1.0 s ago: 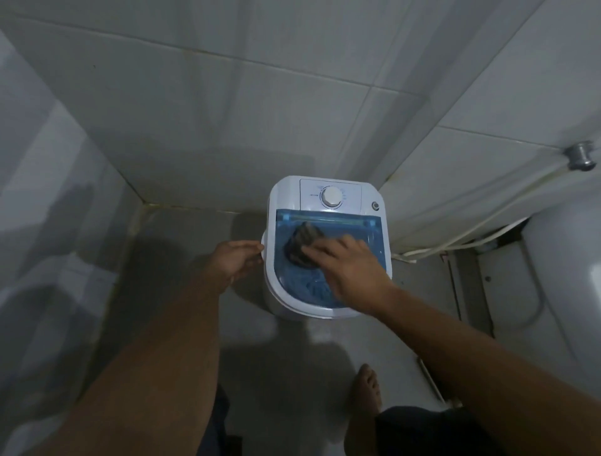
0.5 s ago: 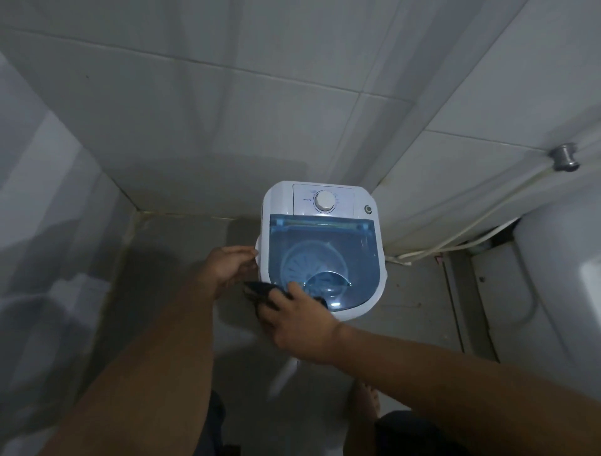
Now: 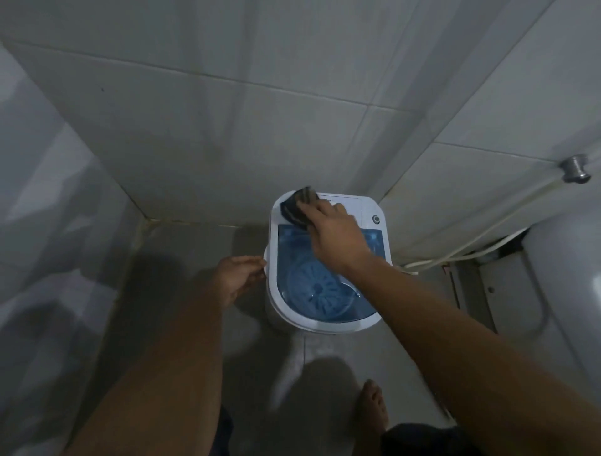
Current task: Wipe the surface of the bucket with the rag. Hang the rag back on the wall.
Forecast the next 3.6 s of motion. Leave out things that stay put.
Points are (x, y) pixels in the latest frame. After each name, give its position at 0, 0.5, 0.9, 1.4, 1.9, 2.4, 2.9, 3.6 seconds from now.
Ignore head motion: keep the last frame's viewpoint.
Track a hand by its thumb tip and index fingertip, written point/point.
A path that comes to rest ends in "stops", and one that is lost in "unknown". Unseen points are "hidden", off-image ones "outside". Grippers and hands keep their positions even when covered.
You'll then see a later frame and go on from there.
dark plaid rag: (299, 207) (264, 323) (375, 361) outside hidden hidden hidden hidden
left hand: (266, 266)/(267, 264) (251, 264)/(258, 263) (356, 335)/(348, 322) (560, 432)/(571, 285) unknown
right hand: (313, 230)/(301, 204) (289, 337)/(261, 323) (377, 366)/(374, 312) outside unknown

